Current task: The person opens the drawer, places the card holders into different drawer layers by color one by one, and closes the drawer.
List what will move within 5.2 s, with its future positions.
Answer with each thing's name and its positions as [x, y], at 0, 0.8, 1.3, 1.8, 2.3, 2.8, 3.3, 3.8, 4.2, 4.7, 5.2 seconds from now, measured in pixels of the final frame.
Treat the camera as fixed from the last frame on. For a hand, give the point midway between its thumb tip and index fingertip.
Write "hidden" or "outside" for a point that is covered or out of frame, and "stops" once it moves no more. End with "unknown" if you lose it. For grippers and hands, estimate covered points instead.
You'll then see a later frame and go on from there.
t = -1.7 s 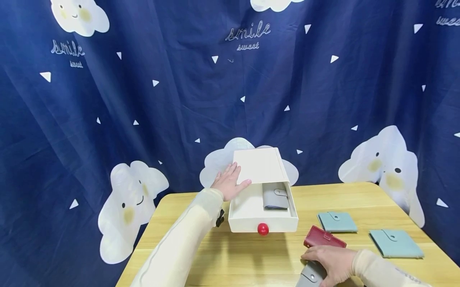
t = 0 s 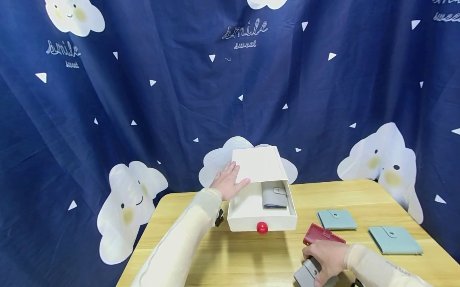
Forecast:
gray card holder: [310, 275] [315, 276] [318, 277] [318, 277] [315, 255] [316, 234] [318, 214] [320, 195] [313, 186] [297, 184] [279, 186]
right hand: [311, 277] [320, 274] [326, 276] [327, 275] [322, 253] [323, 233] [328, 217] [330, 200] [325, 191] [307, 189] [291, 192]

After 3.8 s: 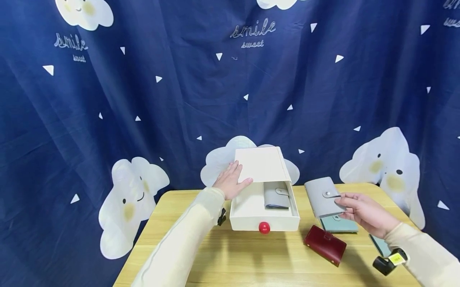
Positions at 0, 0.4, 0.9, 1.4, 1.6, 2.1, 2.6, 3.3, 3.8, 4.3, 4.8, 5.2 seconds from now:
gray card holder: [324, 197] [319, 187] [303, 185] [285, 186] [278, 190] [267, 196] [258, 199] [249, 203] [245, 204] stops
right hand: [334, 203] [329, 193] [312, 190] [295, 192] [288, 195] [278, 201] [267, 204] [256, 206] [248, 205] [252, 208] [255, 211] [257, 206]

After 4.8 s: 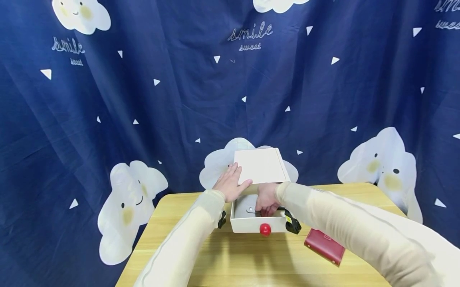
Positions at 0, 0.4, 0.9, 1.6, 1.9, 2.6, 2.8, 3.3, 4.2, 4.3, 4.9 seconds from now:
white drawer with red knob: [265, 218] [265, 218] [265, 218] [265, 218] [265, 218] [265, 218] [265, 218] [266, 214] [266, 211] [266, 210] [265, 205]
right hand: [255, 212] [257, 207] [260, 197] [279, 206] [278, 223] [267, 253] [263, 250] [259, 240] [259, 234] [259, 233] [259, 224]

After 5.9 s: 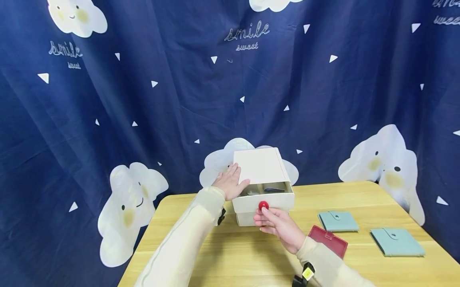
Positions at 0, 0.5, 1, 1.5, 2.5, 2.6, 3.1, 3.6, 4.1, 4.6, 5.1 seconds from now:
white drawer with red knob: [249, 216] [249, 216] [249, 216] [249, 216] [249, 216] [249, 216] [249, 216] [261, 209] stops
right hand: [258, 212] [257, 206] [256, 201] [255, 198] [257, 201] [259, 204] [263, 215] [262, 213] stops

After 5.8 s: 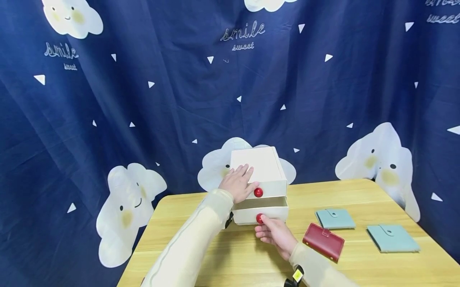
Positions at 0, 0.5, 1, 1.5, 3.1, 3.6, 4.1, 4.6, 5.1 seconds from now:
white drawer with red knob: [260, 210] [261, 215] [261, 221] [261, 224] stops
right hand: [257, 222] [258, 232] [259, 244] [259, 251] [345, 221] unknown

